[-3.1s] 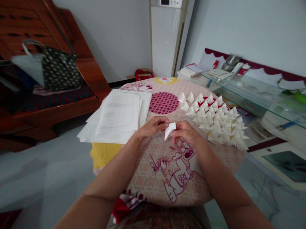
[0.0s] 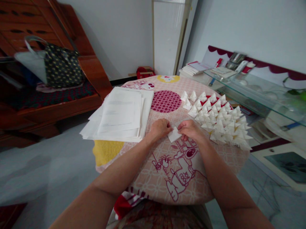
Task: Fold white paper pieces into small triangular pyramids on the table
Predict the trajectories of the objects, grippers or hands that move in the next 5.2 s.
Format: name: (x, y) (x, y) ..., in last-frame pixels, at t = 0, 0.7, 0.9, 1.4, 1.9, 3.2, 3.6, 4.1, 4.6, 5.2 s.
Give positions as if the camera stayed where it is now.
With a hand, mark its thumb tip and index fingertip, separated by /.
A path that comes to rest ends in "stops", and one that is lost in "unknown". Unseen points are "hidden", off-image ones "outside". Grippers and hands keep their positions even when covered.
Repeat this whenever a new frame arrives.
small folded white paper: (175, 135) (175, 136) (176, 135) (176, 135) (176, 135) (172, 135) (171, 135) (170, 134) (173, 134) (173, 127)
left hand: (171, 129)/(168, 129) (173, 131)/(176, 132) (174, 136)/(176, 132) (174, 139)/(175, 132) (174, 138)/(175, 130) (165, 130)/(167, 129) (165, 132)/(167, 128) (165, 131)/(167, 128) (167, 131)/(169, 128) (173, 125)/(168, 128)
right hand: (175, 133)/(177, 131) (178, 135)/(178, 132) (179, 136)/(180, 133) (180, 138)/(180, 133) (176, 131)/(174, 131) (173, 134)/(167, 135) (173, 135)/(170, 140) (177, 138)/(172, 143) (177, 131)/(176, 127) (176, 126)/(175, 118)

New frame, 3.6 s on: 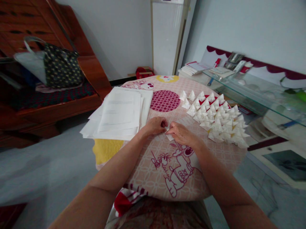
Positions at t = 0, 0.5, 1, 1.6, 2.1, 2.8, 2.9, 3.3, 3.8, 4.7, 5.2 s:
small folded white paper: (170, 134) (169, 134) (172, 133) (172, 126) (172, 125) (171, 124) (170, 125) (170, 133) (173, 134) (172, 133) (171, 135)
left hand: (164, 131)/(166, 128) (164, 130)/(166, 127) (166, 130)/(168, 127) (171, 124)/(167, 127) (171, 120)/(166, 123) (170, 121)/(170, 120) (169, 121)/(170, 121) (171, 126)/(175, 126) (168, 129)/(172, 130) (167, 131)/(167, 132) (167, 131)/(165, 134)
right hand: (172, 134)/(169, 139) (176, 137)/(171, 142) (176, 130)/(175, 126) (175, 125)/(174, 117) (176, 121)/(177, 124) (175, 125)/(173, 118) (174, 128)/(173, 113) (173, 140)/(172, 137) (179, 136)/(173, 133) (178, 132)/(178, 134) (179, 133)/(180, 136)

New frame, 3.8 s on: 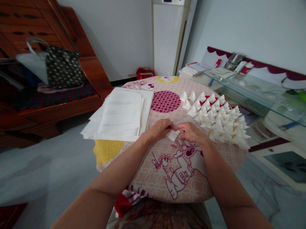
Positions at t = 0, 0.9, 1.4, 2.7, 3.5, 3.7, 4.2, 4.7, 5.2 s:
left hand: (169, 129)/(173, 131) (168, 132)/(168, 133) (167, 132)/(165, 134) (164, 132)/(162, 132) (168, 129)/(165, 131) stops
right hand: (179, 137)/(174, 134) (179, 133)/(179, 134) (179, 134)/(180, 137) (177, 133)/(179, 136) (177, 133)/(179, 136) (177, 133)/(179, 136) (177, 133)/(179, 136) (175, 134)/(179, 135) (181, 135)/(183, 135)

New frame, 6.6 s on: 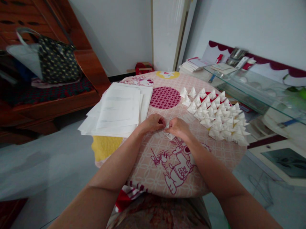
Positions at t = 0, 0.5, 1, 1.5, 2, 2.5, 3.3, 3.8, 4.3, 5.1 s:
small folded white paper: (170, 132) (169, 132) (172, 133) (174, 129) (173, 122) (171, 114) (171, 130) (172, 133) stops
left hand: (162, 127)/(163, 128) (164, 123)/(165, 125) (171, 127)/(167, 128) (173, 122)/(170, 124) (170, 117)/(166, 122) (176, 115)/(171, 115) (169, 125)/(168, 126) (167, 128)/(171, 130) (168, 136)/(172, 131) (170, 134)/(173, 131)
right hand: (165, 130)/(169, 130) (169, 122)/(171, 130) (173, 122)/(178, 126) (176, 124)/(178, 126) (176, 120)/(179, 125) (171, 119)/(171, 120) (176, 129)/(177, 129) (177, 129)/(175, 130) (176, 137)/(173, 133) (176, 135)/(176, 137)

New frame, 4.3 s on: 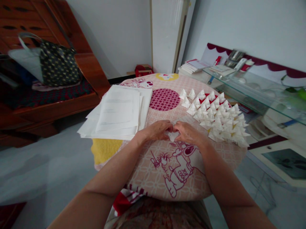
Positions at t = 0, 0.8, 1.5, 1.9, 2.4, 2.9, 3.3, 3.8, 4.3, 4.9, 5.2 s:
small folded white paper: (173, 135) (173, 133) (172, 130) (172, 129) (172, 129) (172, 129) (172, 129) (172, 130) (173, 130) (170, 128) (170, 127)
left hand: (168, 138)/(172, 133) (170, 136)/(172, 133) (167, 132)/(167, 134) (166, 131)/(165, 133) (166, 129)/(164, 131) (166, 129)/(164, 130) (165, 129)/(163, 130) (167, 129)/(173, 131) (167, 129)/(173, 131) (166, 130)/(172, 126) (167, 131)/(172, 126)
right hand: (176, 138)/(173, 134) (176, 137)/(176, 139) (177, 132)/(176, 136) (177, 132)/(179, 136) (179, 129)/(181, 134) (179, 130)/(180, 134) (179, 130)/(179, 133) (175, 130)/(178, 132) (180, 132)/(179, 132) (171, 131)/(173, 131) (171, 131)/(173, 131)

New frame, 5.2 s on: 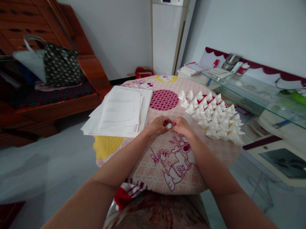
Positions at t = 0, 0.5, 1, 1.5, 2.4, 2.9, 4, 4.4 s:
left hand: (167, 130)/(171, 125) (162, 130)/(173, 123) (168, 125)/(166, 126) (173, 124)/(168, 129) (172, 125)/(167, 129) (173, 123)/(167, 129) (173, 121)/(170, 126) (172, 119)/(169, 127)

